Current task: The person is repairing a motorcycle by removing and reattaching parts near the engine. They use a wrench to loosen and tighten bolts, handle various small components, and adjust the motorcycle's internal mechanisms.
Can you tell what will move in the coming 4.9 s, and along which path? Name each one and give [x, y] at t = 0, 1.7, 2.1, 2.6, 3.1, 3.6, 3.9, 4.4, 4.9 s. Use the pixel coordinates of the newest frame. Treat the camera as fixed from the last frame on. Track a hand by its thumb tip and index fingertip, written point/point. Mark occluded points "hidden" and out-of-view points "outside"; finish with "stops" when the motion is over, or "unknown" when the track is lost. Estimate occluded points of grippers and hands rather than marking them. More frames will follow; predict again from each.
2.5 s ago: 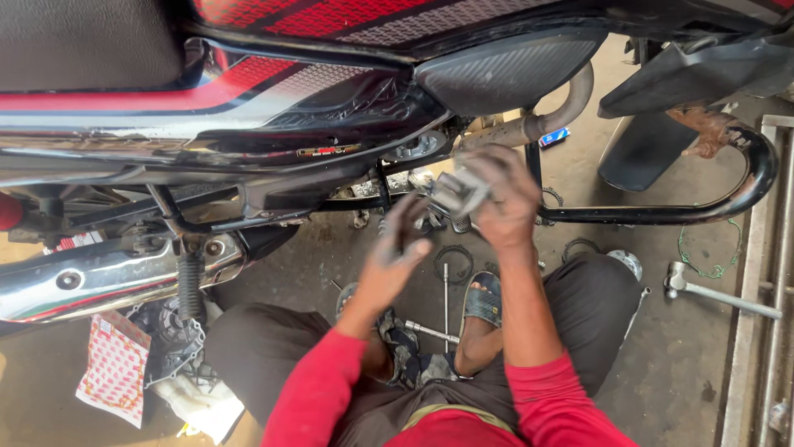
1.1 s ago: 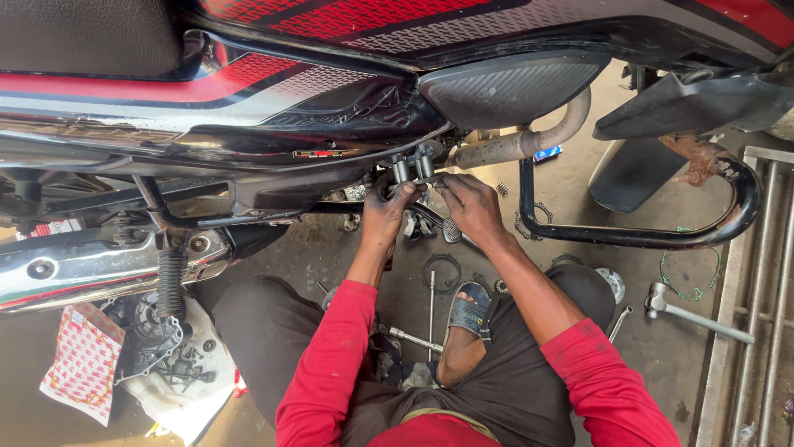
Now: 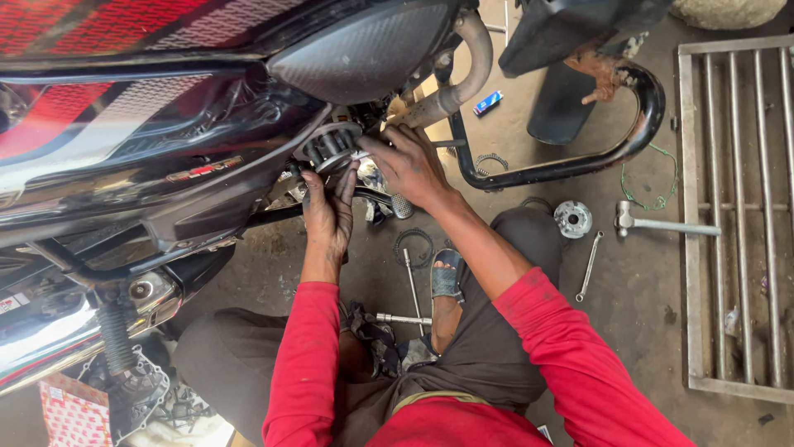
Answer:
round clutch holder tool with pins and rod handle: [333, 151] hidden [309, 154] [321, 148] stops
hammer with steel pipe handle: [664, 225] [676, 214] [687, 194] [609, 139] [551, 146] [491, 154] [489, 157] [486, 154] [496, 158]
left hand: [304, 172]/[332, 159] [356, 113]/[344, 126] [301, 160]/[313, 156] [299, 160]/[336, 155] [306, 159]/[344, 153] [313, 156]/[334, 155] [314, 152]/[330, 153] stops
right hand: [374, 157]/[358, 135] [591, 217]/[608, 214] [640, 205]/[655, 206] [648, 124]/[637, 127] [633, 130]/[616, 136] [551, 136]/[542, 143] [508, 146]/[508, 154] [507, 142]/[506, 154] [522, 152]/[522, 153]

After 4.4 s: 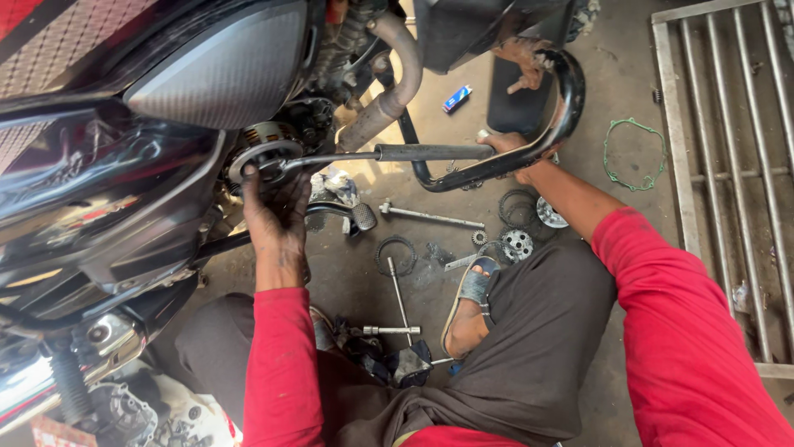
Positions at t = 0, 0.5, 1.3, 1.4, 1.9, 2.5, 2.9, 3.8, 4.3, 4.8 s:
round clutch holder tool with pins and rod handle: [266, 161] [268, 161] [273, 163] [274, 162] [271, 165] [273, 163] [275, 161] [280, 165] [284, 170] [299, 182]
hammer with steel pipe handle: [447, 151] [460, 154] [491, 238] [466, 237] [450, 264] stops
left hand: [249, 168]/[273, 167] [251, 168]/[275, 166] [288, 153]/[256, 178] [292, 151]/[248, 186] [295, 152]/[240, 180] [294, 150]/[233, 180] [295, 158]/[242, 176] [267, 192]/[261, 183] [270, 199]/[266, 194] [282, 207]/[271, 190]
right hand: [478, 137]/[479, 149] [496, 146]/[496, 147] [476, 229]/[465, 206] [464, 247]/[449, 229] [383, 244]/[387, 237] [323, 136]/[316, 146] [309, 134]/[308, 154] [296, 153]/[313, 176] [305, 162]/[311, 178] [311, 163]/[295, 158]

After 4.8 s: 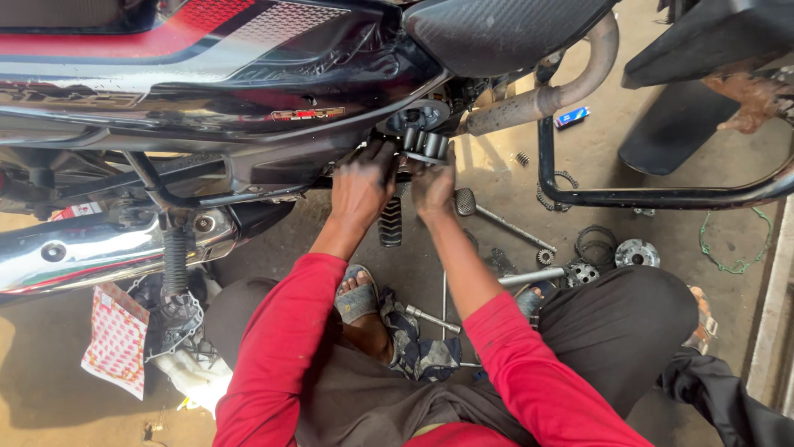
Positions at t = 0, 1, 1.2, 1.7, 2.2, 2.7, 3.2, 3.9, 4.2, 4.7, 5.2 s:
round clutch holder tool with pins and rod handle: [424, 149] [417, 146] [436, 155] [431, 165] [427, 160] [429, 156] [432, 156] [416, 152] [413, 148] [414, 141] [413, 138]
left hand: [397, 167]/[393, 147] [389, 193]/[391, 157] [404, 185]/[405, 161] [382, 187]/[369, 180] [401, 173]/[379, 144] [385, 112]/[393, 112] [389, 113]/[392, 122] [377, 124]/[385, 130] [379, 127]/[390, 131] stops
right hand: [445, 135]/[429, 125] [425, 138]/[413, 122] [455, 130]/[439, 121] [472, 145]/[449, 143] [472, 137]/[428, 133] [473, 140]/[435, 128] [473, 142]/[437, 128] [452, 138]/[424, 125] [440, 132]/[427, 136] [440, 129]/[429, 122] [439, 130]/[427, 129]

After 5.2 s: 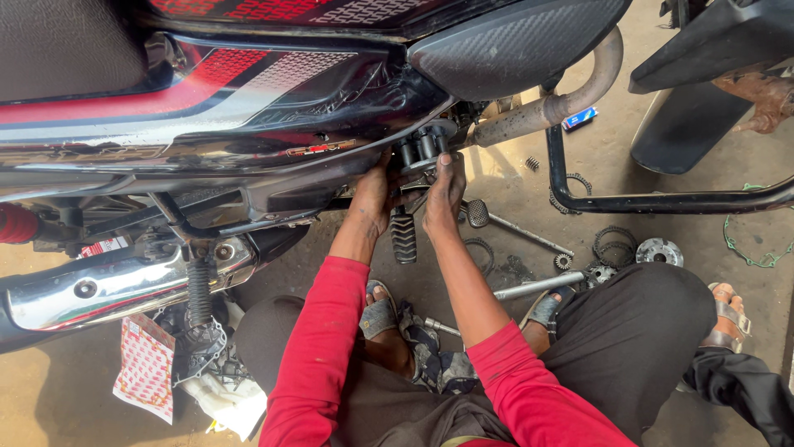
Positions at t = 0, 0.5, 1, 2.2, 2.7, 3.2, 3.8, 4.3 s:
short socket extension: [445, 328] [445, 328] [445, 328] [445, 328] [445, 328] [442, 334] [425, 181] [422, 167]
left hand: [387, 144]/[403, 147] [387, 145]/[402, 149] [386, 145]/[404, 148] [410, 176]/[401, 173] [404, 272]/[397, 260] [398, 284]/[385, 272] [433, 183]/[430, 180] [428, 178]/[422, 172]
right hand: [449, 146]/[436, 145] [443, 147]/[432, 158] [439, 135]/[434, 135] [448, 189]/[455, 183] [501, 307]/[494, 291] [443, 338]/[445, 335] [436, 196]/[438, 186] [433, 177]/[435, 176]

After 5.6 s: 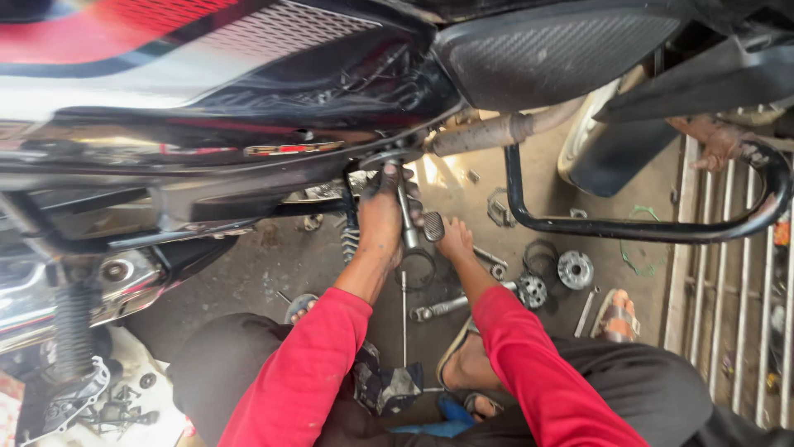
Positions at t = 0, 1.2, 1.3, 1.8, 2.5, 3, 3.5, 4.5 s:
short socket extension: [404, 209] [397, 296] stops
long steel socket wrench handle: [478, 251] [582, 292] [529, 314] [494, 303] [481, 230] [466, 256] [455, 296] [513, 361]
blue-grey camouflage rag: [387, 385] [384, 385] [383, 382] [405, 397] [460, 336] [422, 319] [469, 272] [436, 336]
left hand: [391, 168]/[408, 180] [372, 353]/[373, 347] [377, 367]/[375, 355] [366, 386]/[393, 367] [456, 323]/[481, 319] [424, 299]/[436, 304] [436, 221]/[451, 234] [441, 360]/[432, 345]
right hand: [432, 231]/[438, 211] [554, 307]/[554, 288] [600, 346]/[574, 324] [557, 444]/[556, 414] [511, 339]/[495, 343] [482, 355]/[477, 350] [482, 372]/[471, 377] [576, 387]/[582, 369]

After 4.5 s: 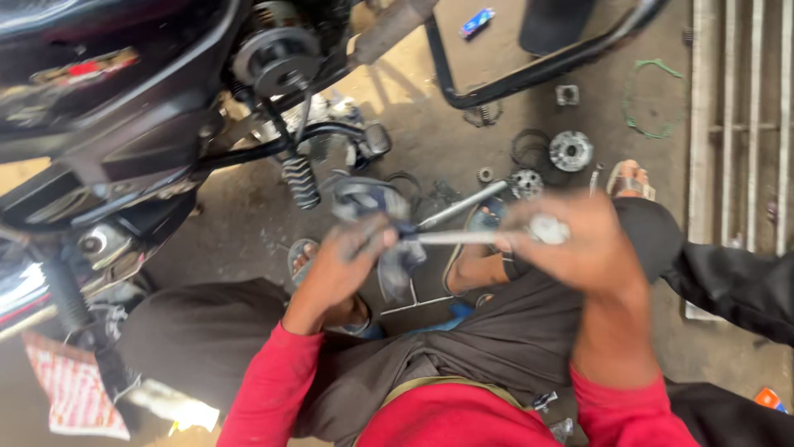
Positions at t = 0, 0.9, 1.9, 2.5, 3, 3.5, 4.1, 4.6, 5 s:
short socket extension: [362, 211] [362, 211] [362, 211] [362, 211] [362, 211] [369, 196] [400, 205] [373, 237] [359, 180]
long steel socket wrench handle: [465, 237] [440, 211] [437, 264] [499, 244] [506, 269] [487, 281] [520, 244] [478, 302] [455, 220]
blue-grey camouflage rag: [378, 230] [409, 268] [423, 202] [268, 285] [318, 265] stops
left hand: [389, 251]/[384, 241] [409, 263]/[403, 265] [368, 147]/[395, 149] [283, 265]/[292, 275] [417, 217]/[452, 213] [384, 189]/[374, 181] [398, 198]/[404, 205] [393, 247]/[399, 232] [402, 224]/[399, 204]
right hand: [512, 242]/[517, 223] [426, 229]/[408, 218] [426, 263]/[428, 259] [488, 248]/[483, 256] [527, 247]/[498, 272] [453, 287]/[459, 257] [504, 248]/[508, 234] [443, 295]/[460, 253] [412, 221]/[401, 180]

